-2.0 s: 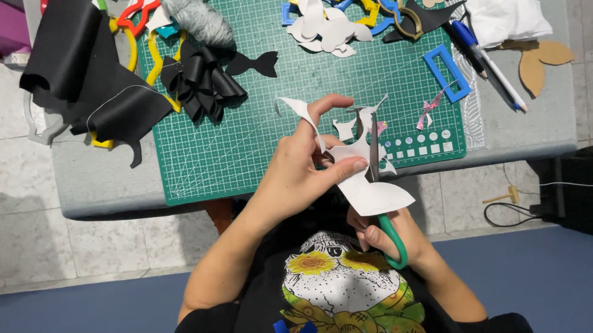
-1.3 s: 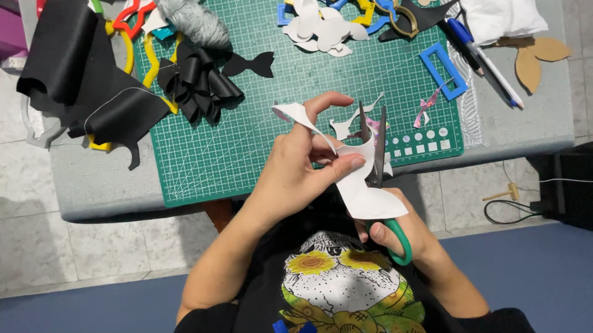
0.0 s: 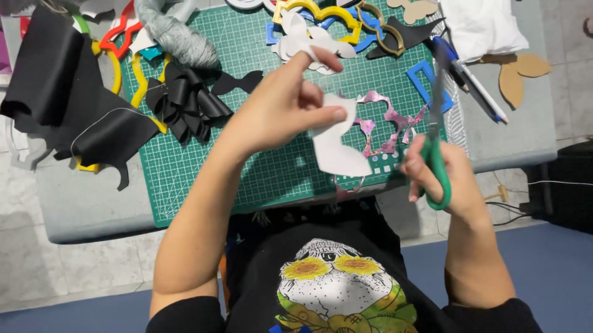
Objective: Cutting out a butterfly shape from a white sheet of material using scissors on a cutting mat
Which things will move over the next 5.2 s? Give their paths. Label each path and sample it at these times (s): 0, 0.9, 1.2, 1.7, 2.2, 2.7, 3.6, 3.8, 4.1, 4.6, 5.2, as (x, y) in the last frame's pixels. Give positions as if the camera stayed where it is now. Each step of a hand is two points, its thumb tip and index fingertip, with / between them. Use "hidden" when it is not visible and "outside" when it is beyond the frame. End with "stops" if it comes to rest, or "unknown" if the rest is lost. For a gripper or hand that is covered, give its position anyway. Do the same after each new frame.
green-handled scissors: (434, 134) (382, 152) (410, 146) (392, 182) (347, 197) (350, 197) (360, 202) (361, 205) (365, 209) (375, 212) (370, 208)
white butterfly cutout: (334, 137) (305, 195) (314, 167) (302, 150) (311, 150) (309, 161) (313, 174) (311, 173) (309, 173) (308, 178) (322, 172)
left hand: (343, 116)/(337, 76) (329, 193)/(321, 138) (298, 154)/(316, 141) (332, 159)/(325, 177) (333, 160)/(326, 179) (334, 175)/(321, 212) (339, 190)/(316, 210) (334, 189)/(305, 210) (332, 192)/(302, 210) (334, 201)/(306, 218) (342, 186)/(334, 206)
right hand: (407, 160)/(410, 170) (345, 192)/(369, 187) (347, 172)/(381, 176) (365, 220)/(364, 204) (335, 255)/(326, 225) (338, 247)/(328, 227) (356, 267)/(345, 230) (354, 264)/(348, 235) (359, 263)/(365, 242) (373, 271)/(390, 248) (369, 262)/(370, 241)

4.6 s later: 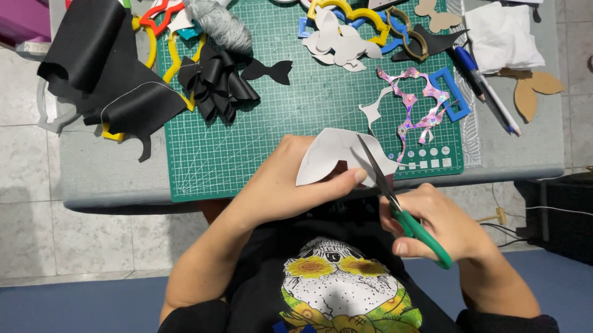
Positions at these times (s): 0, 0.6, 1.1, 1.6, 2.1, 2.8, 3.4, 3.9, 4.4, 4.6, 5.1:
green-handled scissors: (391, 199) (388, 193) (369, 189) (374, 192) (387, 196) (395, 200) (369, 190) (368, 191) (377, 193) (381, 193) (388, 201)
white butterfly cutout: (340, 151) (349, 151) (346, 158) (342, 158) (341, 162) (337, 163) (346, 167) (344, 169) (342, 170) (342, 170) (344, 176)
left hand: (363, 174)/(333, 189) (369, 164)/(357, 185) (370, 167)/(353, 195) (362, 160)/(344, 181) (366, 167)/(341, 191) (355, 174)/(343, 188) (368, 167)/(355, 183) (364, 166)/(361, 175) (361, 167)/(359, 172) (363, 170)/(362, 171) (362, 179)/(363, 185)
right hand: (388, 252)/(401, 235) (386, 240)/(383, 227) (373, 238)/(342, 215) (378, 240)/(356, 226) (379, 245)/(389, 231) (395, 247)/(413, 232) (364, 245)/(330, 206) (374, 233)/(338, 211) (377, 238)/(355, 228) (377, 241)/(368, 235) (387, 252)/(392, 240)

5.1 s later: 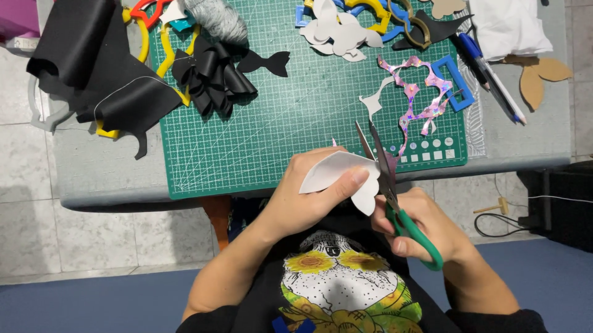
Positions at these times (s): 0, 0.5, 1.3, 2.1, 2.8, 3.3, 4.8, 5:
green-handled scissors: (390, 196) (386, 191) (391, 190) (387, 182) (397, 184) (404, 189) (376, 193) (375, 194)
white butterfly cutout: (345, 172) (355, 149) (358, 153) (367, 136) (375, 140) (377, 148) (368, 156) (366, 162)
left hand: (363, 175)/(364, 181) (374, 162)/(368, 176) (369, 168)/(356, 178) (363, 152)/(362, 156) (363, 155)/(360, 155) (364, 159)/(358, 166) (367, 160)/(360, 164) (368, 164)/(367, 166)
right hand: (389, 249)/(394, 236) (360, 238)/(368, 222) (378, 243)/(384, 223) (375, 236)/(372, 214) (388, 234)/(401, 218) (401, 236)/(421, 218) (363, 236)/(364, 223) (363, 239)/(355, 225)

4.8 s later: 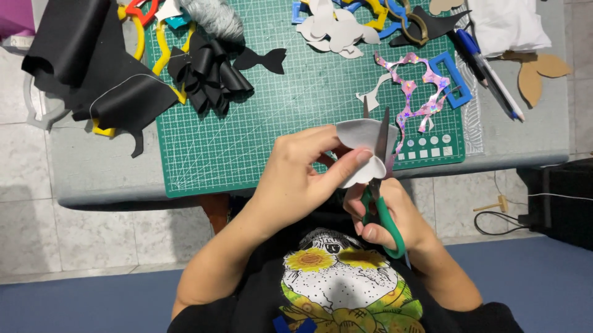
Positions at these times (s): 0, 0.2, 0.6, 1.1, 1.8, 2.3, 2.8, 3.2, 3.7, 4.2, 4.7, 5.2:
green-handled scissors: (375, 188) (374, 189) (371, 186) (371, 187) (378, 177) (374, 179) (377, 179) (378, 177) (386, 180) (391, 178) stops
white butterfly cutout: (367, 150) (365, 156) (361, 156) (362, 156) (380, 158) (380, 164) (376, 162) (380, 161) (376, 164) (377, 167) (372, 169) (368, 153)
left hand: (366, 154)/(358, 159) (366, 158)/(366, 160) (362, 156)/(362, 159) (364, 157)/(365, 156) (375, 150)/(373, 154) (371, 154)/(367, 158) (365, 149)/(366, 152) (386, 151)/(382, 149) (377, 150)/(375, 148) (382, 151)/(377, 147) (378, 154)/(373, 148) (375, 144)/(374, 140)
right hand: (362, 231)/(363, 218) (362, 234)/(354, 221) (353, 224)/(357, 216) (353, 222)/(361, 216) (362, 225)/(351, 207) (362, 226)/(348, 208) (362, 225)/(353, 211) (366, 226)/(351, 202) (375, 225)/(373, 218) (376, 220)/(362, 217) (378, 226)/(382, 221) (373, 221)/(378, 216)

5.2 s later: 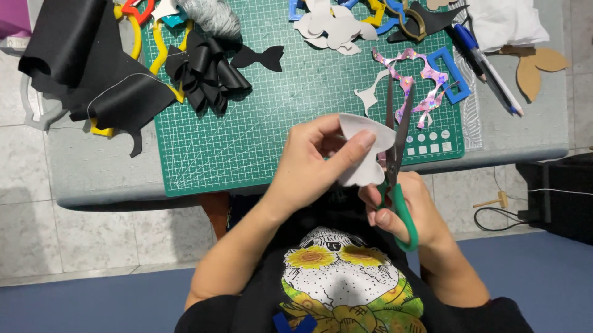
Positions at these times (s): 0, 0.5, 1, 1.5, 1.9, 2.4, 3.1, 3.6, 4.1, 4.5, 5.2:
green-handled scissors: (392, 174) (385, 171) (387, 173) (398, 178) (407, 181) (413, 181) (401, 174) (375, 173) (386, 173) (398, 175) (388, 174)
white butterfly cutout: (366, 150) (366, 146) (364, 145) (365, 150) (363, 154) (360, 153) (362, 152) (362, 148) (357, 150) (354, 155) (358, 159)
left hand: (373, 140)/(372, 136) (374, 151)/(368, 160) (378, 153)/(371, 160) (373, 152)/(339, 169) (375, 158)/(342, 171) (366, 162)/(354, 160) (373, 150)/(373, 148) (369, 146)/(367, 156) (365, 146)/(355, 157) (364, 150)/(354, 159) (369, 141)/(371, 144)
right hand: (372, 217)/(377, 212) (366, 220)/(360, 201) (370, 217)/(369, 204) (393, 226)/(395, 215) (407, 232)/(418, 216) (415, 232)/(439, 211) (399, 224)/(400, 205) (368, 217)/(351, 191) (379, 217)/(379, 208) (395, 223)/(408, 211) (381, 220)/(385, 206)

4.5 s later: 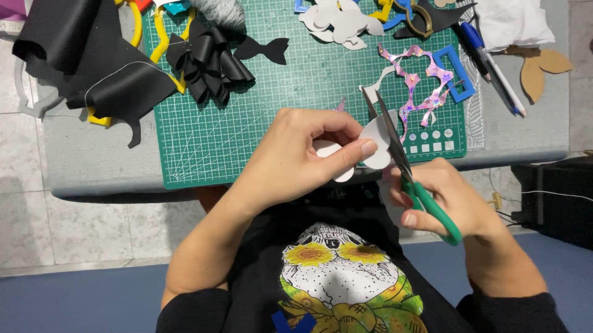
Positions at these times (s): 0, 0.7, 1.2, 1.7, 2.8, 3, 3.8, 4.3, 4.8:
green-handled scissors: (406, 171) (395, 170) (378, 167) (387, 170) (525, 142) (513, 141) (546, 119) stops
white butterfly cutout: (363, 150) (366, 154) (365, 158) (361, 159) (271, 164) (271, 170) (296, 151) (293, 118) (293, 118)
thin white and pink scrap strip: hidden (337, 104) (339, 104) (339, 103) (345, 133) (345, 133) (345, 133) (344, 130) outside
left hand: (373, 144)/(362, 154) (379, 136)/(379, 139) (374, 137)/(369, 145) (372, 136)/(367, 148) (270, 159)/(266, 149) (265, 165)/(263, 156) (291, 146)/(290, 139) (365, 180)/(373, 177) (385, 174)/(395, 168)
right hand: (400, 220)/(412, 208) (386, 216)/(388, 203) (361, 211)/(348, 192) (376, 212)/(376, 206) (494, 175)/(530, 143) (508, 179)/(526, 146) (386, 126)/(384, 120) (374, 137)/(375, 131) outside

